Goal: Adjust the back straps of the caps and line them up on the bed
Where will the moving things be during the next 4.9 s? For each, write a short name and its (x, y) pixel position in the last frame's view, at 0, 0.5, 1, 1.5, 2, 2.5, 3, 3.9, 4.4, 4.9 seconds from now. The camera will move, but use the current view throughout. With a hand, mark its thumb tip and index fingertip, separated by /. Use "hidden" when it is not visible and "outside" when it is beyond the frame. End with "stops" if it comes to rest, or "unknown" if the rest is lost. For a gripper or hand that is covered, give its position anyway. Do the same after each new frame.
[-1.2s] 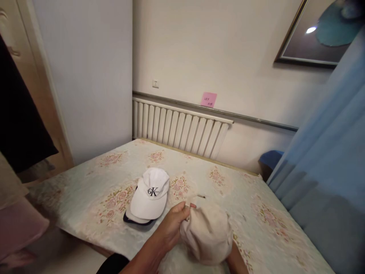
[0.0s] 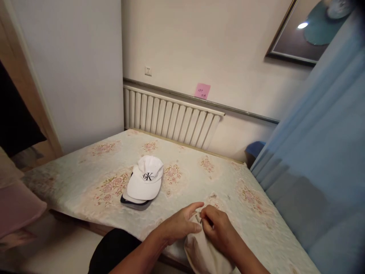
beige cap: (205, 250) (202, 261) (200, 265) (199, 267) (198, 259) (188, 241) (162, 202) (145, 170) (147, 173) (147, 173)
left hand: (200, 231)/(206, 204) (202, 232)/(206, 208) (200, 232)/(200, 220) (198, 232)/(199, 225) (193, 226)/(191, 221) (184, 197)/(182, 195) (152, 162)/(149, 167) (154, 182)/(152, 175) (182, 186)/(184, 205) (182, 192)/(182, 208)
right hand: (206, 219)/(203, 222) (204, 228)/(197, 226) (209, 216)/(206, 212) (201, 225)/(202, 229) (202, 221)/(205, 226) (210, 231)/(203, 230) unknown

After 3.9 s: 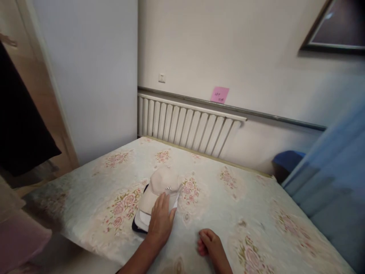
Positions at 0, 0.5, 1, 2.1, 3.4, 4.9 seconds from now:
beige cap: (161, 188) (163, 192) (163, 192) (163, 192) (161, 194) (175, 226)
left hand: (172, 206)/(170, 195) (209, 216)/(214, 245) (207, 222)/(209, 246) (179, 243)/(178, 252) (148, 208)/(149, 217) (148, 221)/(162, 213)
right hand: (199, 230)/(200, 236) (277, 243)/(269, 268) (265, 247)/(259, 270) (194, 238)/(195, 245) (168, 209)/(172, 212) (194, 246)/(187, 232)

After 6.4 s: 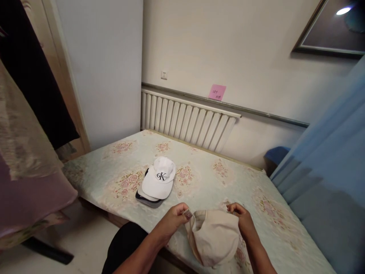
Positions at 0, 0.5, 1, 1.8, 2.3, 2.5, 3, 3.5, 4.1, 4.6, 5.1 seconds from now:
beige cap: (214, 237) (211, 239) (211, 253) (210, 260) (206, 266) (206, 266) (208, 265) (209, 264) (207, 259) stops
left hand: (192, 216)/(189, 218) (188, 223)/(185, 224) (192, 229)/(189, 230) (197, 237)/(195, 230) (200, 242)/(200, 235) (200, 243)/(201, 237) (202, 239)/(205, 236) (205, 241)/(204, 236) (197, 232)/(197, 228) (196, 233)/(196, 229) (198, 235)/(197, 229)
right hand: (230, 212)/(233, 214) (227, 215)/(226, 214) (221, 225)/(222, 234) (213, 235)/(210, 225) (204, 236)/(206, 237) (204, 238)/(207, 238) (204, 238)/(207, 237) (206, 234)/(209, 233) (208, 228)/(207, 233) (207, 234)/(207, 242) (207, 234)/(209, 243)

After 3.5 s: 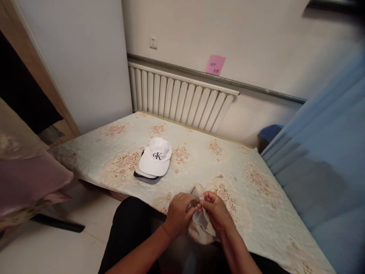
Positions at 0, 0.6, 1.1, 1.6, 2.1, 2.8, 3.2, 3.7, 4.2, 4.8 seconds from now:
left hand: (198, 206)/(198, 203) (191, 201)/(191, 198) (190, 202)/(190, 199) (192, 203)/(191, 198) (191, 203)/(192, 198) (193, 207)/(194, 201) (194, 208)/(194, 201) stops
right hand: (199, 201)/(202, 201) (201, 196)/(200, 201) (200, 201)/(200, 207) (200, 201)/(201, 208) (198, 201)/(200, 208) (196, 201)/(195, 205) (199, 207)/(200, 212) (197, 204)/(201, 211) (196, 204)/(196, 208) (197, 206)/(200, 206)

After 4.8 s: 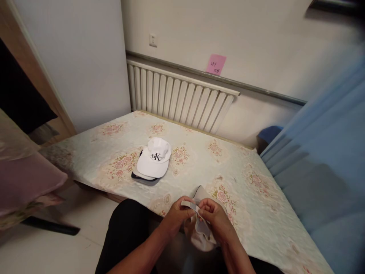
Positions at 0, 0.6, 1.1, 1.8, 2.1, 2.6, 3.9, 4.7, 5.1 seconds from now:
left hand: (196, 213)/(194, 205) (199, 216)/(197, 208) (203, 220)/(203, 212) (195, 220)/(199, 217) (198, 213)/(199, 215) (201, 216)/(198, 218) (205, 219)/(200, 219) (201, 219)/(204, 210) (202, 216)/(201, 212)
right hand: (198, 211)/(200, 210) (199, 209)/(201, 209) (202, 218)/(197, 212) (204, 217)/(202, 213) stops

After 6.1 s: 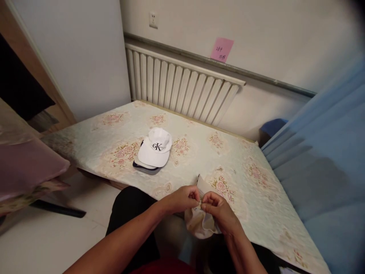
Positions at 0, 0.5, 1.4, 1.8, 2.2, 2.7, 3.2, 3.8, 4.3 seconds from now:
beige cap: (200, 218) (199, 218) (198, 218) (200, 218) (200, 218) (198, 208) (222, 175) (208, 180) (207, 182)
left hand: (199, 205)/(199, 202) (200, 205)/(199, 202) (200, 205)/(199, 199) (195, 208)/(197, 203) (195, 207)/(195, 203) (187, 184)/(188, 184) (183, 191)/(184, 190) (198, 190)/(200, 187) (197, 194)/(196, 190)
right hand: (201, 206)/(204, 203) (201, 205)/(204, 202) (202, 208)/(195, 205) (201, 206)/(202, 206) (201, 204)/(202, 203) (204, 196)/(206, 198) (244, 152)/(247, 154) (216, 184)/(216, 187) (198, 192)/(198, 193)

